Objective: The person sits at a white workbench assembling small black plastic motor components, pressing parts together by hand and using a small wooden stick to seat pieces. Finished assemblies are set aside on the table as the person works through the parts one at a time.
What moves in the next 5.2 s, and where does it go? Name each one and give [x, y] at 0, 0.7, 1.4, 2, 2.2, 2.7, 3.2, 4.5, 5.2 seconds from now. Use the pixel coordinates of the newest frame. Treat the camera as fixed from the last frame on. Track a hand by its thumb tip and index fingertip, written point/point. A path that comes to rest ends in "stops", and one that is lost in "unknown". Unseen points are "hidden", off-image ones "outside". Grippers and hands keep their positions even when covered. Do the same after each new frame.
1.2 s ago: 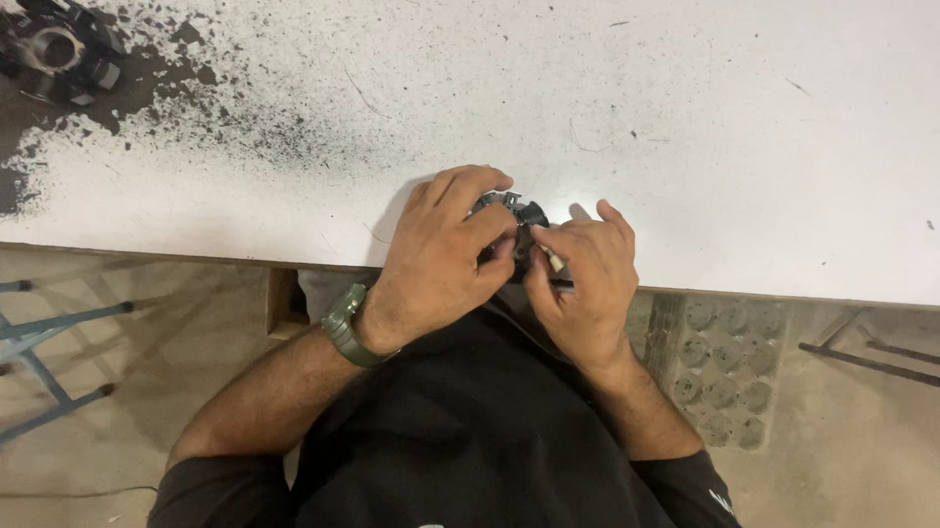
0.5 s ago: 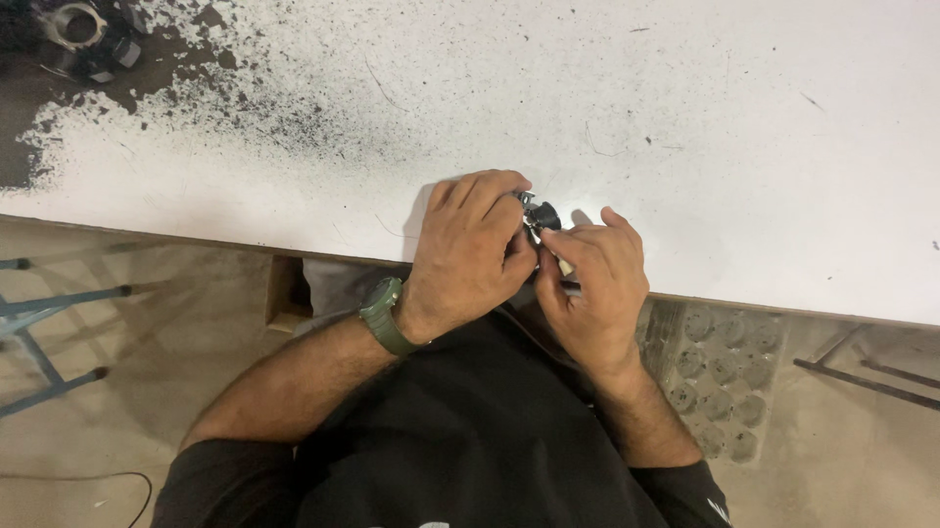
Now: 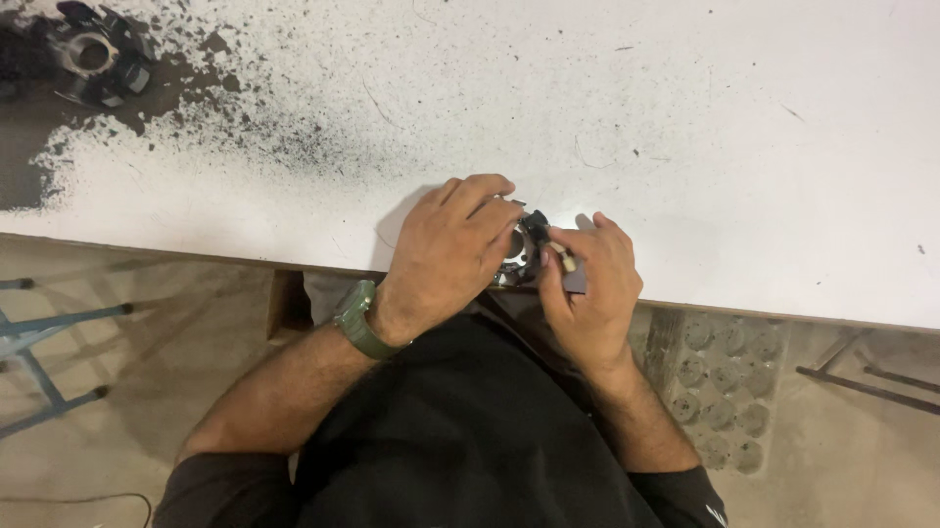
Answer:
black plastic motor stator with metal hub: [96, 56] [96, 56] [96, 56] [96, 56] [81, 53] [314, 68] [520, 244] stops
small blade tool with pale handle: [562, 257] [554, 266] [715, 247] [855, 231] [792, 222] [677, 225] [577, 246] [563, 265] [563, 270]
left hand: [511, 231]/[514, 208] [506, 236]/[505, 222] [496, 244]/[496, 223] [370, 311]/[373, 222] [174, 81]/outside [359, 112]/outside [534, 302]/[538, 193] [519, 250]/[515, 234] [521, 244]/[517, 231]
right hand: [548, 249]/[556, 233] [537, 253]/[540, 241] [526, 251]/[524, 241] [837, 248]/[863, 226] [785, 236]/[810, 222] [676, 227]/[691, 215] [563, 241]/[572, 223] [546, 257]/[555, 237] [549, 259]/[555, 244]

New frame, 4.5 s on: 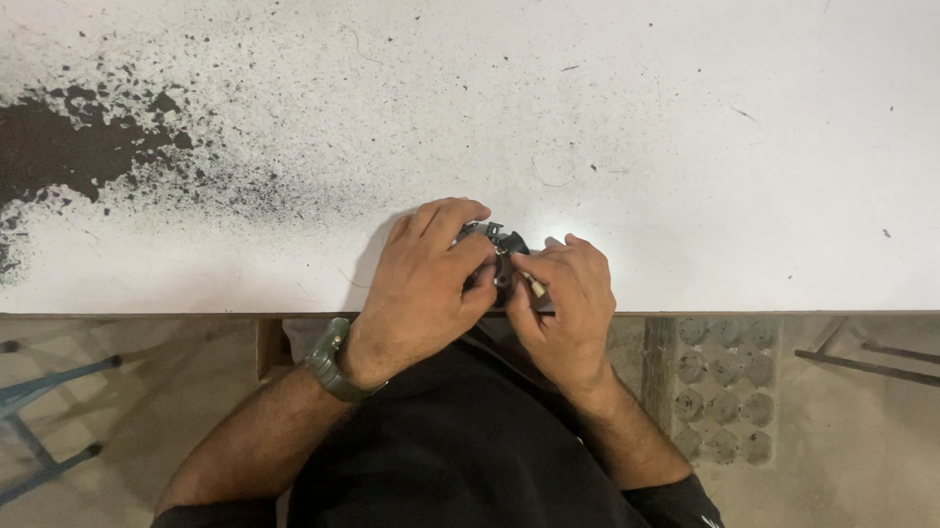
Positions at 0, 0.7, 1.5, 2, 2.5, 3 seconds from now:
black plastic motor stator with metal hub: [489, 263] [492, 264] [490, 270] [484, 269] [482, 277] [481, 280]
left hand: [489, 273]/[484, 258] [491, 267]/[486, 254] [487, 261]/[475, 241] [476, 260]/[471, 246] [478, 259]/[475, 245] [468, 268]/[466, 256]
right hand: [517, 277]/[521, 258] [520, 279]/[522, 264] [529, 278]/[534, 263] [520, 265]/[526, 250] [508, 276]/[510, 262] [505, 279]/[505, 270]

